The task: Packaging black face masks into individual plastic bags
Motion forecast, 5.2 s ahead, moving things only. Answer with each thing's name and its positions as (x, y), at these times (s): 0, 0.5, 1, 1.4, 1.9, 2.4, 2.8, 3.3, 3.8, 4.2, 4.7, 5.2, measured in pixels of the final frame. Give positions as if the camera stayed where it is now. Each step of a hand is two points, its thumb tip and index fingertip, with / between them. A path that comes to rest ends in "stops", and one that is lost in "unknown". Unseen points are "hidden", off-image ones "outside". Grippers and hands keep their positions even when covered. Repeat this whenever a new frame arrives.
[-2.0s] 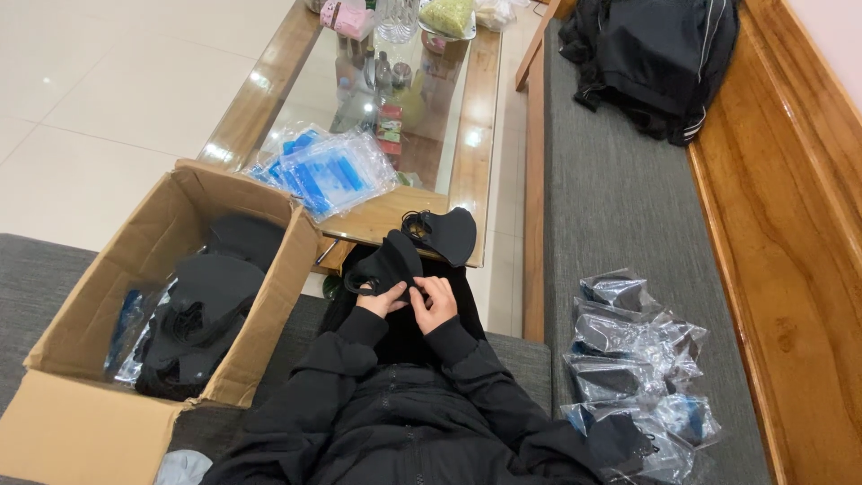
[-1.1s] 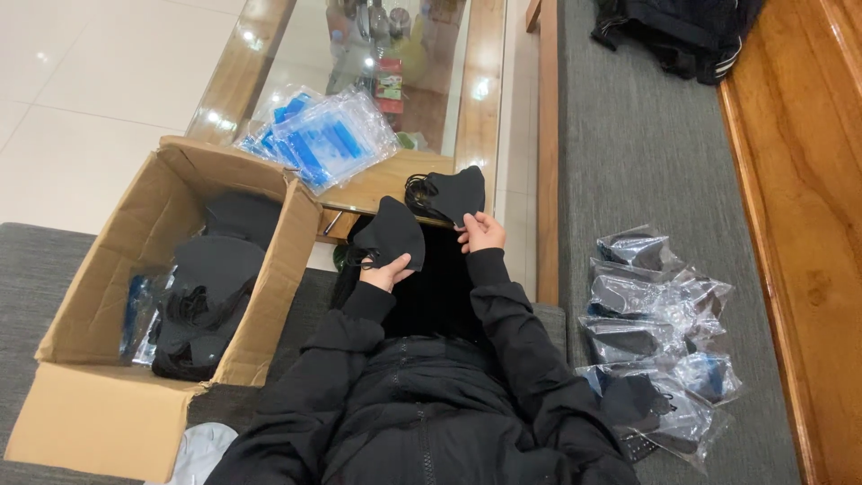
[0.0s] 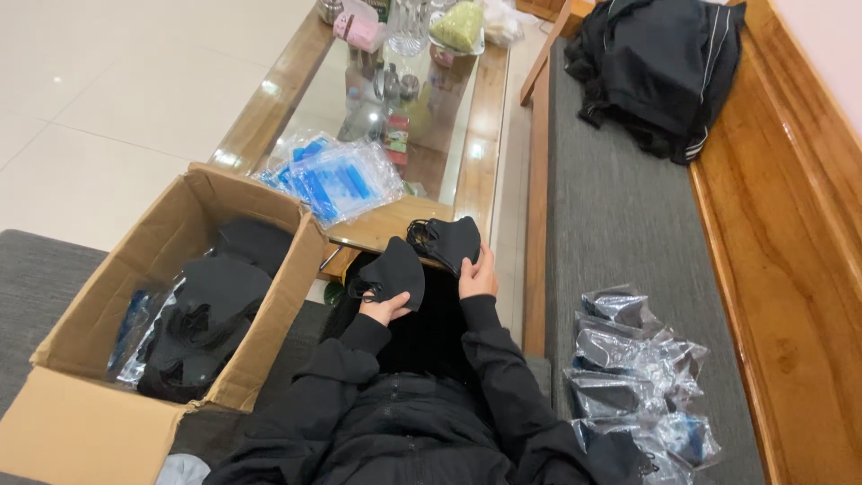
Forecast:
black face mask: hidden hidden hidden hidden (406, 262) (412, 260) (455, 232) (457, 236) stops
right hand: (466, 260)/(482, 243) (420, 291)/(427, 275) (422, 291)/(432, 269) (420, 294)/(430, 265) (422, 291)/(424, 284) (439, 266)/(443, 259) (464, 254)/(472, 252) (466, 256)/(480, 242) (463, 258)/(473, 245) (457, 261)/(473, 245) (420, 290)/(431, 264) (421, 290)/(433, 263)

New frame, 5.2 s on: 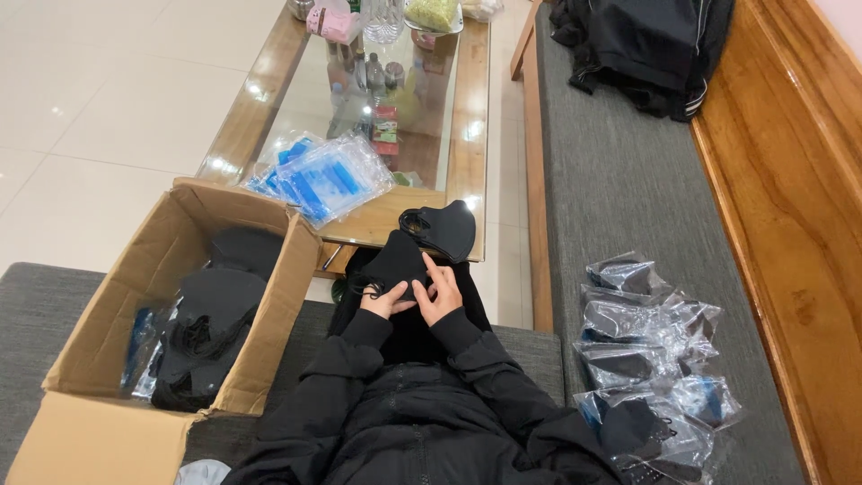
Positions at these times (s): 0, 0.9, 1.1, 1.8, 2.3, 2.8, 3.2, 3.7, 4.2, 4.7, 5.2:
black face mask: hidden (398, 256) (397, 259) (445, 223) (444, 217) (446, 226) stops
right hand: (416, 282)/(425, 254) (415, 284)/(417, 276) (421, 280)/(419, 273) (457, 241)/(466, 237) (456, 237)/(467, 225) (460, 243)/(476, 225) (459, 244)/(469, 226) (456, 247)/(466, 230) (417, 283)/(423, 258) (417, 286)/(420, 258) (411, 286)/(413, 280)

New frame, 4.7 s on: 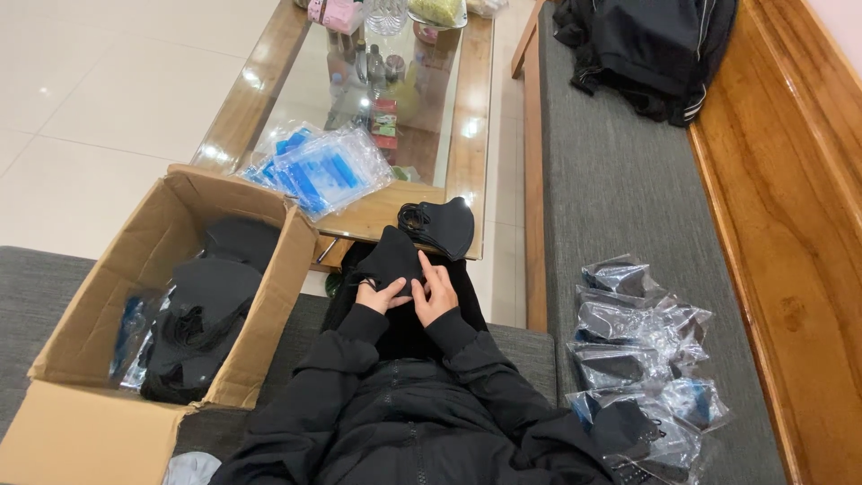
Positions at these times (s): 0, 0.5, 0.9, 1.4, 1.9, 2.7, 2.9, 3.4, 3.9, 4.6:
black face mask: hidden (400, 252) (397, 250) (396, 254) (395, 262) (446, 220) (447, 220) (447, 222) stops
right hand: (417, 281)/(420, 253) (411, 280)/(413, 275) (410, 282)/(410, 274) (416, 278)/(418, 271) (421, 258)/(416, 253) (459, 241)/(470, 235) (455, 241)/(466, 226) (452, 246)/(460, 229) (416, 273)/(422, 257) (416, 278)/(418, 257)

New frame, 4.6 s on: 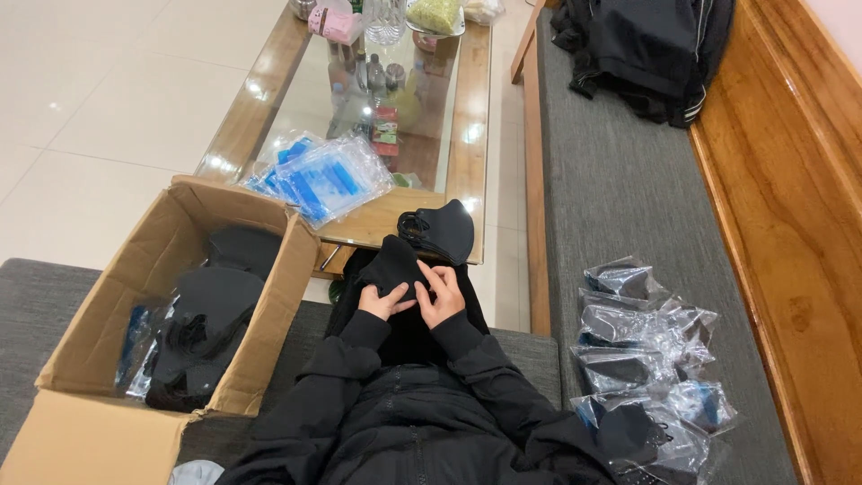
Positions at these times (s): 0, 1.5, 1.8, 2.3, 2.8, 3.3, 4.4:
black face mask: hidden (393, 277) (439, 219) (447, 223) stops
left hand: (410, 279)/(400, 278) (406, 286)/(395, 283) (401, 283)/(375, 285) (398, 284)/(384, 281) (403, 279)/(388, 275) (408, 281)/(392, 274) (418, 289)/(405, 278)
right hand: (416, 281)/(418, 261) (419, 272)/(415, 267) (451, 245)/(452, 243) (462, 244)/(469, 237) (436, 268)/(441, 258) (429, 281)/(426, 265) (431, 278)/(430, 271)

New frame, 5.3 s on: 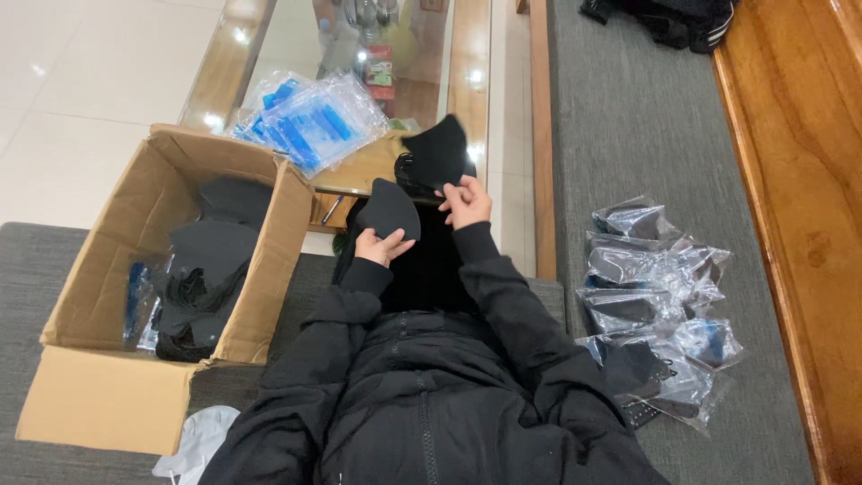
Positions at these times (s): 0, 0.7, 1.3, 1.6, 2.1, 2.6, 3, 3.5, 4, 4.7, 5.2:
black face mask: (436, 152) (447, 166) (444, 168) (443, 170) (444, 170) (446, 173) (446, 173) (446, 173) hidden hidden hidden
black face mask: (389, 212) (390, 214) (390, 215) (390, 214) (390, 213) (394, 213) (394, 217) (382, 218) (436, 164) (444, 171) hidden
left hand: (401, 231)/(374, 230) (402, 233)/(373, 232) (400, 232)/(372, 232) (401, 231)/(374, 231) (395, 228)/(385, 230) (401, 230)/(392, 230) (404, 230)/(396, 230) (398, 224)/(388, 222) stops
right hand: (447, 185)/(451, 179) (460, 186)/(475, 172) (458, 188)/(472, 172) (456, 191)/(473, 171) (457, 196)/(470, 173) (420, 232)/(422, 224) (424, 232)/(421, 231) (412, 227)/(408, 222) (452, 186)/(455, 183) (467, 187)/(482, 180) (451, 186)/(479, 172)

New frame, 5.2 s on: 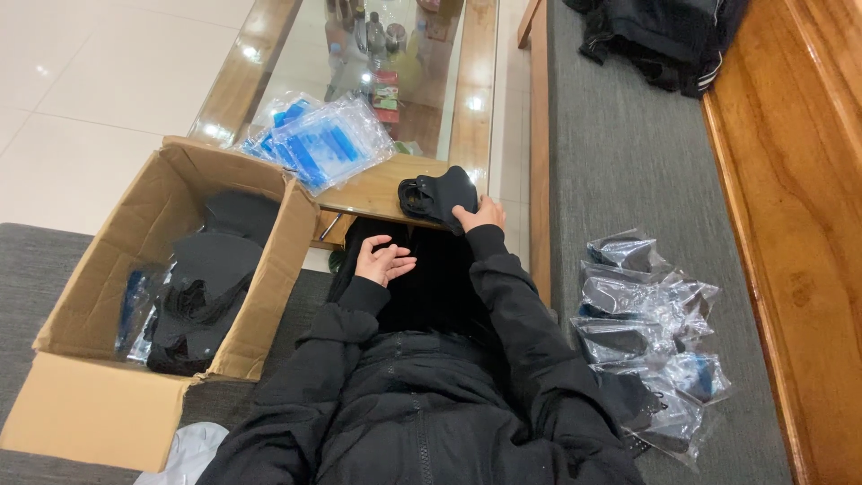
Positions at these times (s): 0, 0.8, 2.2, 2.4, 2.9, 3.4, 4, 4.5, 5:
left hand: (395, 246)/(389, 239) (399, 250)/(394, 237) (433, 213)/(447, 177) (436, 212)/(446, 180) (435, 212)/(449, 180) (432, 214)/(448, 179) (423, 218)/(449, 181) (425, 218)/(450, 181) (437, 216)/(409, 172)
right hand: (454, 208)/(481, 196) (454, 208)/(474, 199) (447, 212)/(458, 197) stops

